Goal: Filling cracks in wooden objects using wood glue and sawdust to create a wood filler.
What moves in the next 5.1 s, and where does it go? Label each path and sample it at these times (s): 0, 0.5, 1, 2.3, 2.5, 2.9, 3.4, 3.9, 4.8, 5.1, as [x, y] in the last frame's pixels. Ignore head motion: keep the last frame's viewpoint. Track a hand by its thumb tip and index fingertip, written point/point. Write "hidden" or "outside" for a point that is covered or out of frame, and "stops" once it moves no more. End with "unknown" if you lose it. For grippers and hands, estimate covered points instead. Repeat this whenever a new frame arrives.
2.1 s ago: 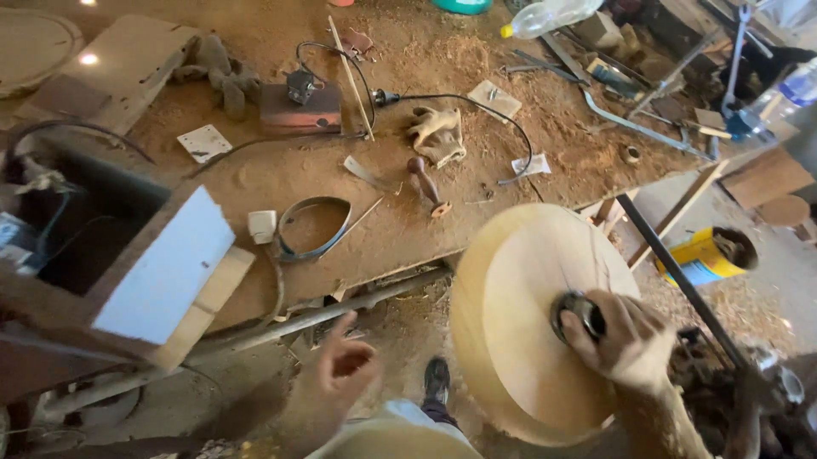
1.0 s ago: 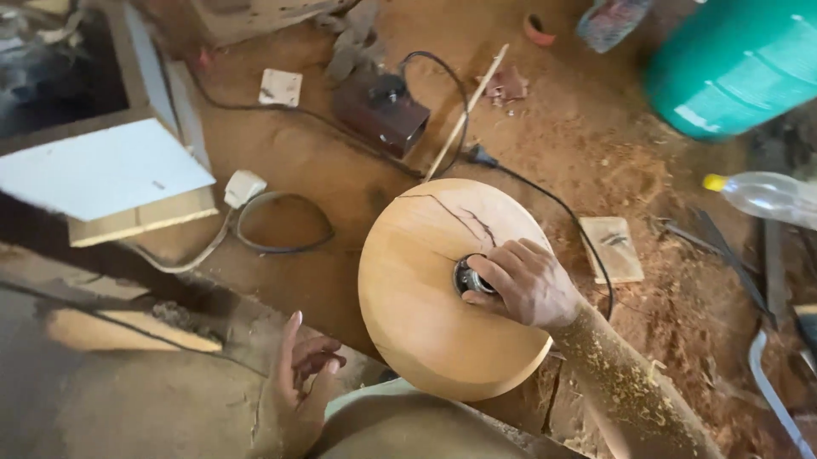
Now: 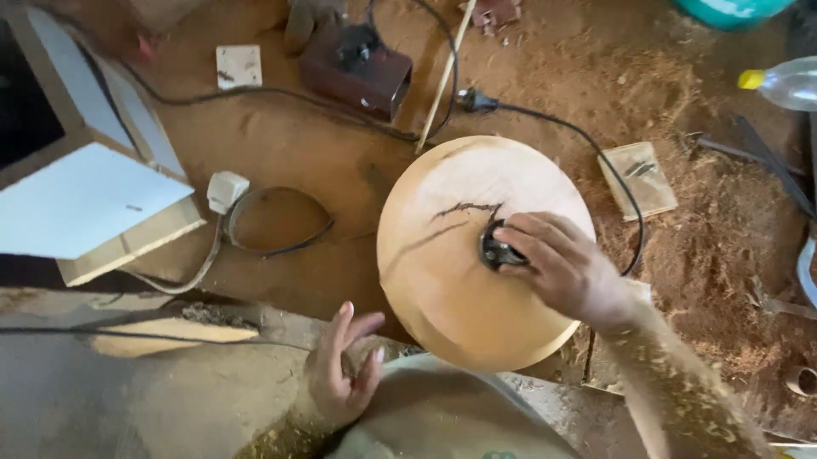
red wood glue bottle: hidden hidden hidden outside outside outside [288, 422] [271, 314] [372, 152] [408, 150]
small white glue nozzle cap: hidden hidden hidden outside outside outside outside [377, 382] hidden hidden
left hand: [375, 349]/[347, 310] [356, 340]/[327, 309] [307, 334]/[320, 302] outside outside outside [252, 429]/[315, 340] [251, 387]/[276, 283] [408, 187]/[421, 156] [429, 197]/[440, 170]
right hand: [498, 268]/[500, 232] [501, 274]/[515, 207] [518, 410]/[568, 378] outside outside outside outside [371, 390]/[376, 384] [593, 362]/[569, 344] [583, 347]/[566, 334]

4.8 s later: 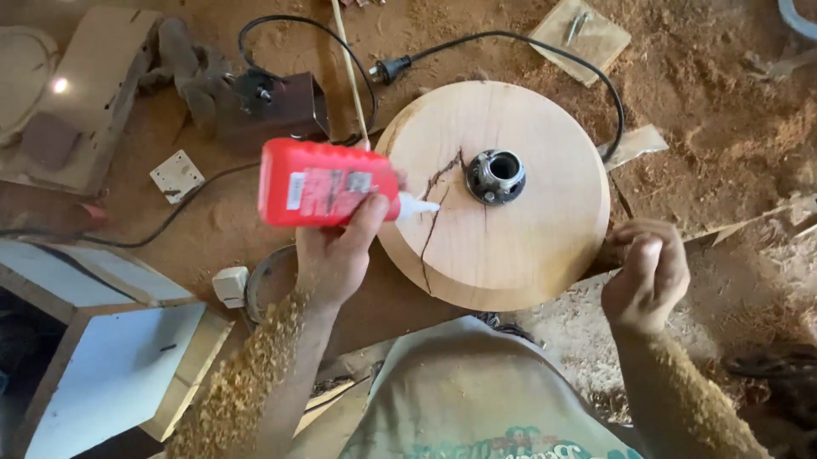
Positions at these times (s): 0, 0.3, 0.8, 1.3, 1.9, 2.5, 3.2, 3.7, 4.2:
red wood glue bottle: [332, 186] [362, 162] [376, 152] [393, 157] [383, 167] [375, 182] [369, 196] [364, 219] [348, 272]
left hand: [382, 196]/[377, 161] [406, 191]/[402, 161] [410, 182]/[404, 164] [428, 190]/[422, 154] [416, 198]/[415, 174] [411, 216]/[402, 187] [409, 228]/[408, 199] [402, 248]/[400, 221] [394, 279]/[373, 235]
right hand: [653, 239]/[620, 236] [635, 231]/[612, 228] [628, 231]/[611, 227] [626, 232]/[611, 227] [624, 232]/[609, 227] [621, 230]/[607, 229] stops

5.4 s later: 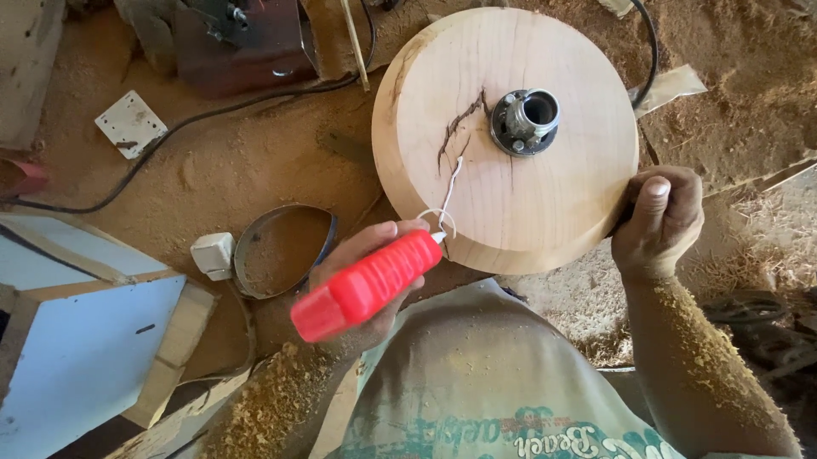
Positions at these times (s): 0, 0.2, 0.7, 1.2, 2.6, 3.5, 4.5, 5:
red wood glue bottle: [369, 283] [370, 290] [380, 302] [373, 283] [343, 208] [385, 111] [410, 69] [421, 51]
left hand: [384, 314]/[389, 234] [396, 319]/[395, 238] [407, 309]/[410, 250] [421, 291]/[397, 232] [400, 212]/[367, 165] [435, 126]/[416, 94] [455, 90]/[444, 62] [467, 78]/[454, 53]

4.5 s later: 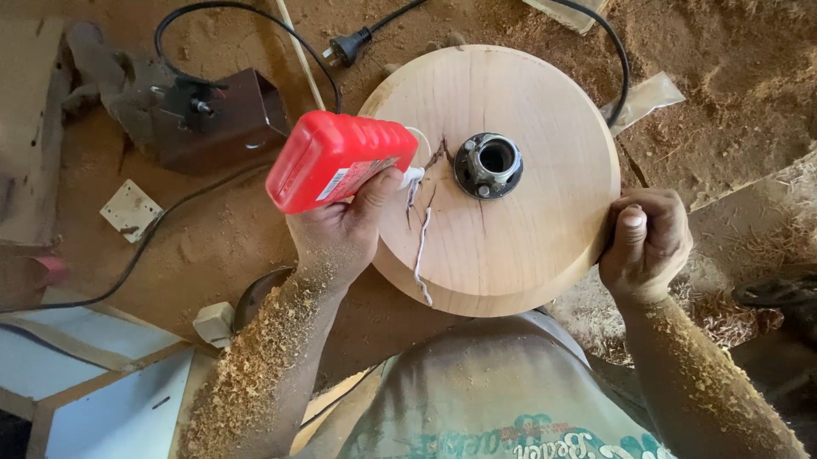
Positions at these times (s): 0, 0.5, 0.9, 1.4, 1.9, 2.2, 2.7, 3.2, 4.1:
red wood glue bottle: [343, 159] [352, 140] [360, 130] [369, 115] [375, 95] [387, 102] [399, 112] [392, 104] [360, 131]
left hand: [391, 171]/[376, 146] [402, 157]/[386, 135] [408, 149]/[389, 120] [419, 138]/[402, 119] [423, 120]/[411, 109] [435, 126]/[414, 105] [444, 141]/[432, 131] [438, 132]/[424, 126] [407, 154]/[383, 127]

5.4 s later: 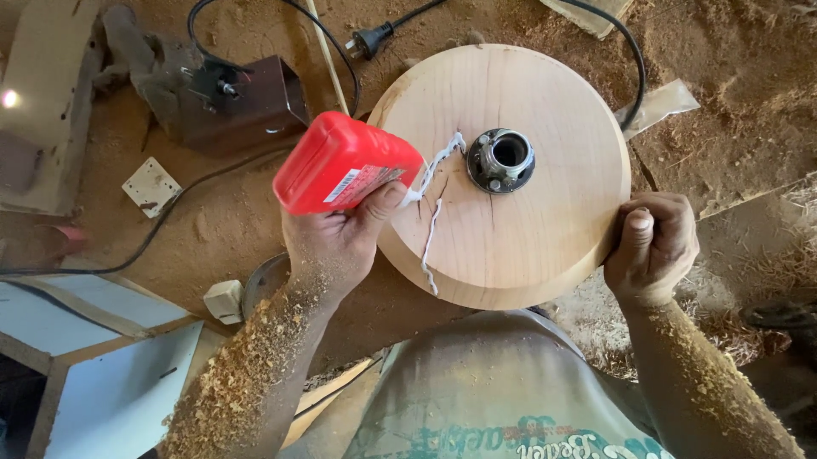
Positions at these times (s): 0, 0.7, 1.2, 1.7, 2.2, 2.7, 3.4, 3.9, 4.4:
red wood glue bottle: [349, 164] [354, 146] [382, 112] [408, 101] [401, 96] [409, 87] [352, 150] [266, 243] [300, 311]
left hand: [397, 188]/[382, 169] [405, 168]/[380, 150] [438, 133]/[421, 123] [463, 126]/[446, 119] [456, 119]/[439, 110] [461, 114]/[447, 102] [404, 177]/[383, 174] [284, 268]/[277, 227] [272, 392]/[275, 325]
right hand: [642, 215]/[631, 209] [644, 215]/[632, 210] [644, 218]/[634, 210] [647, 218]/[635, 210] [647, 216]/[635, 210] [647, 218]/[636, 210] [643, 219]/[633, 211] [632, 264]/[618, 261] [397, 411]/[420, 347]

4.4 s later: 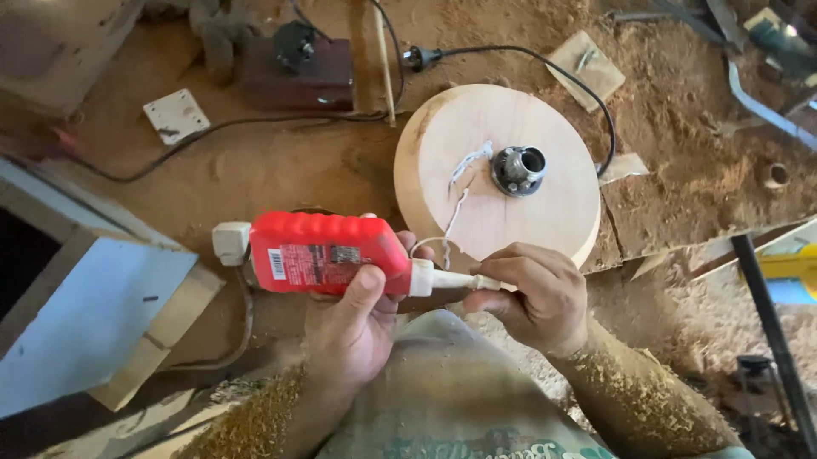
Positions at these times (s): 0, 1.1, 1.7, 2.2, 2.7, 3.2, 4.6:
red wood glue bottle: [334, 255] [322, 258] [284, 146] [275, 161] [271, 149] stops
small white glue nozzle cap: [492, 284] [376, 308] [260, 101] [236, 120] [231, 114] stops
left hand: [371, 273]/[372, 225] [272, 283]/[325, 250] [276, 339]/[313, 302] [306, 342]/[319, 304] [340, 302]/[334, 252] [487, 195]/[485, 141] [473, 255]/[477, 167]
right hand: [467, 316]/[480, 275] [347, 354]/[342, 300] [224, 132]/[236, 123] [218, 155]/[225, 132] [560, 173]/[569, 135] [623, 224]/[626, 208] [622, 229]/[627, 208]

